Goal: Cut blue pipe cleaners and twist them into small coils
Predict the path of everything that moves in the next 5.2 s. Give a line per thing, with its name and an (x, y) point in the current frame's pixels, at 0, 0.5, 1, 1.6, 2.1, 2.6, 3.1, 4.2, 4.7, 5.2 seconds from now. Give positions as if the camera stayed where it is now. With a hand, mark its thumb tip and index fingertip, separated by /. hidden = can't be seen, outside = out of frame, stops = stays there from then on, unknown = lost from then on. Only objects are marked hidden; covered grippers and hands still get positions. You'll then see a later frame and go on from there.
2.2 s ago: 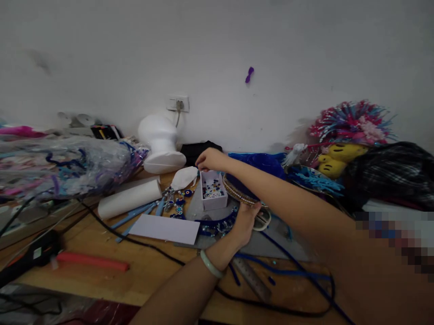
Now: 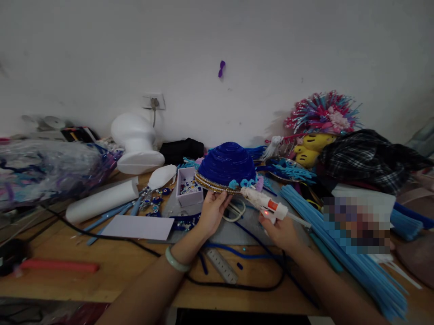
blue decorated pipe-cleaner hat: (227, 168) (225, 167) (225, 167) (225, 167) (223, 166) (223, 166) (224, 166) (207, 163) (201, 171) (211, 172)
white hot glue gun: (266, 204) (289, 201) (280, 209) (285, 208) stops
left hand: (226, 192)/(222, 186) (223, 190)/(218, 184) (221, 188)/(217, 183) (221, 189)/(218, 184) (221, 189)/(218, 183) (221, 189)/(218, 183) (222, 189)/(219, 184) (181, 174)/(182, 165) (177, 170)/(181, 168) unknown
right hand: (262, 216)/(258, 214) (280, 215)/(277, 219) (278, 214)/(280, 215) (239, 179)/(238, 178) (232, 186)/(228, 183) (231, 187)/(228, 185) (232, 184)/(230, 185) (241, 178)/(239, 182) (264, 177)/(267, 187) (242, 190)/(245, 192)

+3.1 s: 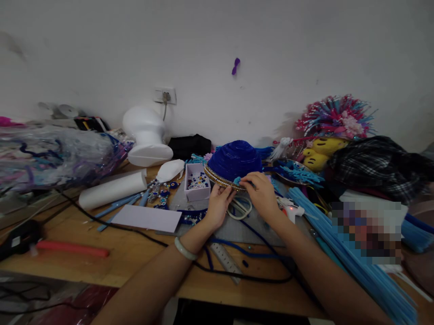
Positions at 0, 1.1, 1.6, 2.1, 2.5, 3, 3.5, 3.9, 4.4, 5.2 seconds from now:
blue decorated pipe-cleaner hat: (235, 164) (217, 160) (211, 167) (223, 169) (237, 163) (236, 167) stops
left hand: (231, 187)/(228, 181) (191, 169)/(193, 160) (188, 165)/(192, 163) unknown
right hand: (242, 182)/(239, 183) (251, 177)/(248, 180) (275, 177)/(277, 188) (254, 189)/(255, 191) (256, 182)/(261, 184) (251, 189)/(253, 192) (259, 193)/(254, 208) (373, 204)/(365, 217) (396, 230)/(388, 243) (397, 239)/(389, 252)

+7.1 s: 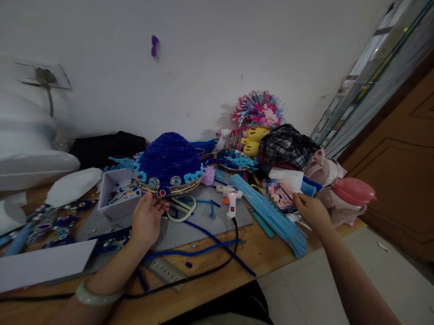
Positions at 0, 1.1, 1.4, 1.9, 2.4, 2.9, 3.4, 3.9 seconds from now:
blue decorated pipe-cleaner hat: (169, 164) (169, 166) (168, 166) (169, 166) (169, 166) (169, 166) (171, 168) (178, 166)
left hand: (155, 191)/(157, 194) (153, 191)/(156, 195) (154, 191)/(156, 195) (153, 191)/(156, 195) (152, 193)/(155, 195) (152, 193)/(155, 195) (162, 196)/(163, 199) (161, 193)/(169, 200)
right hand: (293, 196)/(294, 206) (294, 195)/(294, 206) (294, 195)/(294, 206) (294, 195)/(294, 206) (295, 195)/(293, 204) (294, 193)/(291, 200) (293, 188)/(289, 195) (117, 167)/(103, 181)

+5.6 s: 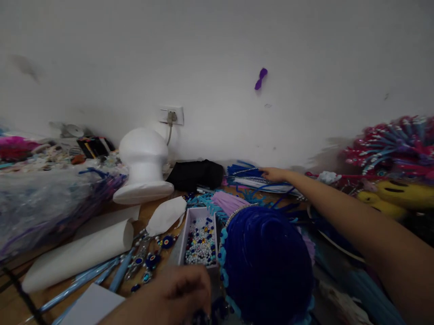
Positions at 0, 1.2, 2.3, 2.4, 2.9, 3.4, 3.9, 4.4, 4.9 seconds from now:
teal beaded pipe-cleaner flower: (201, 200) (201, 200) (241, 200) (241, 198) (236, 191) (223, 166) (205, 172) (191, 178) outside
bundle of dark blue pipe cleaners: (252, 175) (252, 175) (252, 175) (252, 175) (269, 191) (265, 192) (258, 183) (343, 300) (343, 300)
single teal pipe cleaner: hidden hidden hidden hidden hidden hidden (219, 149) (180, 180) hidden
left hand: (214, 298)/(210, 318) (210, 192)/(211, 188) (240, 208)/(240, 199) (244, 207)/(243, 194) (234, 192)/(238, 185) (221, 167)/(223, 161) (195, 171)/(195, 167) (179, 191)/(165, 183) unknown
right hand: (263, 178)/(256, 175) (319, 211)/(319, 209) (252, 198)/(245, 196) (250, 194)/(245, 193) (249, 192)/(245, 193) (258, 208)/(250, 205) (276, 190)/(271, 191) (254, 181)/(247, 181) unknown

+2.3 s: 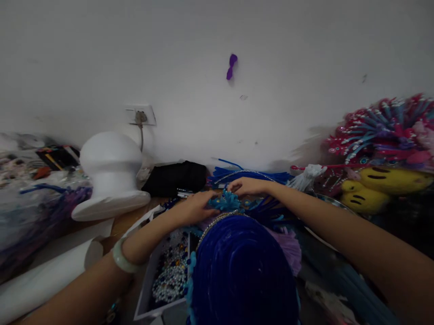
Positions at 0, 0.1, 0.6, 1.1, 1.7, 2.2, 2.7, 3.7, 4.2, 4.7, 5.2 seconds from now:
teal beaded pipe-cleaner flower: (226, 200) (225, 198) (220, 192) (203, 166) (182, 175) (158, 186) outside outside outside outside outside
bundle of dark blue pipe cleaners: (254, 183) (254, 183) (253, 191) (248, 192) (238, 183) outside stops
single teal pipe cleaner: hidden hidden hidden hidden (185, 151) (104, 203) hidden outside outside outside hidden
left hand: (219, 212)/(221, 201) (224, 211)/(224, 196) (212, 195)/(217, 187) (194, 170)/(196, 162) (158, 179)/(158, 175) (106, 216)/(89, 207) unknown
right hand: (233, 199)/(227, 197) (230, 196)/(225, 195) (229, 193)/(226, 194) (239, 210)/(232, 207) (259, 188)/(254, 188) (216, 188)/(214, 187) unknown

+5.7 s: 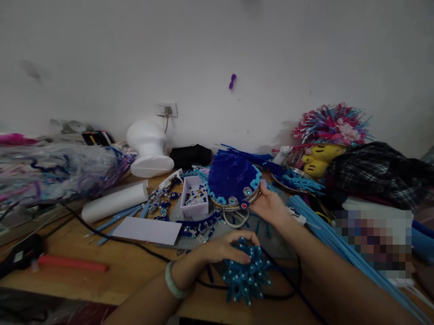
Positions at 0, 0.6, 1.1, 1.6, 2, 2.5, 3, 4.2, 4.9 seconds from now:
blue decorated pipe-cleaner hat: (234, 179) (230, 161) (233, 167) stops
teal beaded pipe-cleaner flower: (245, 272) (244, 249) (230, 207) (224, 206) (224, 204) (227, 208) (226, 207) (230, 217) (230, 220)
white-handled scissors: (235, 216) (235, 216) (235, 216) (244, 218) (262, 224) (257, 227) stops
single teal pipe cleaner: (232, 285) (233, 281) (243, 266) stops
left hand: (253, 266)/(258, 254) (247, 240)/(250, 231) (223, 199)/(222, 198) (212, 195)/(218, 194) (222, 199)/(218, 194) (226, 203)/(223, 198) (223, 203)/(221, 198) (230, 215)/(234, 208) (231, 216)/(233, 214)
right hand: (258, 183)/(249, 181) (248, 161)/(238, 155) (240, 207)/(239, 208) (240, 215)/(244, 216) (259, 227)/(262, 220) (260, 233)/(259, 223) (261, 232)/(261, 224) (263, 234)/(262, 228) (264, 235)/(264, 229)

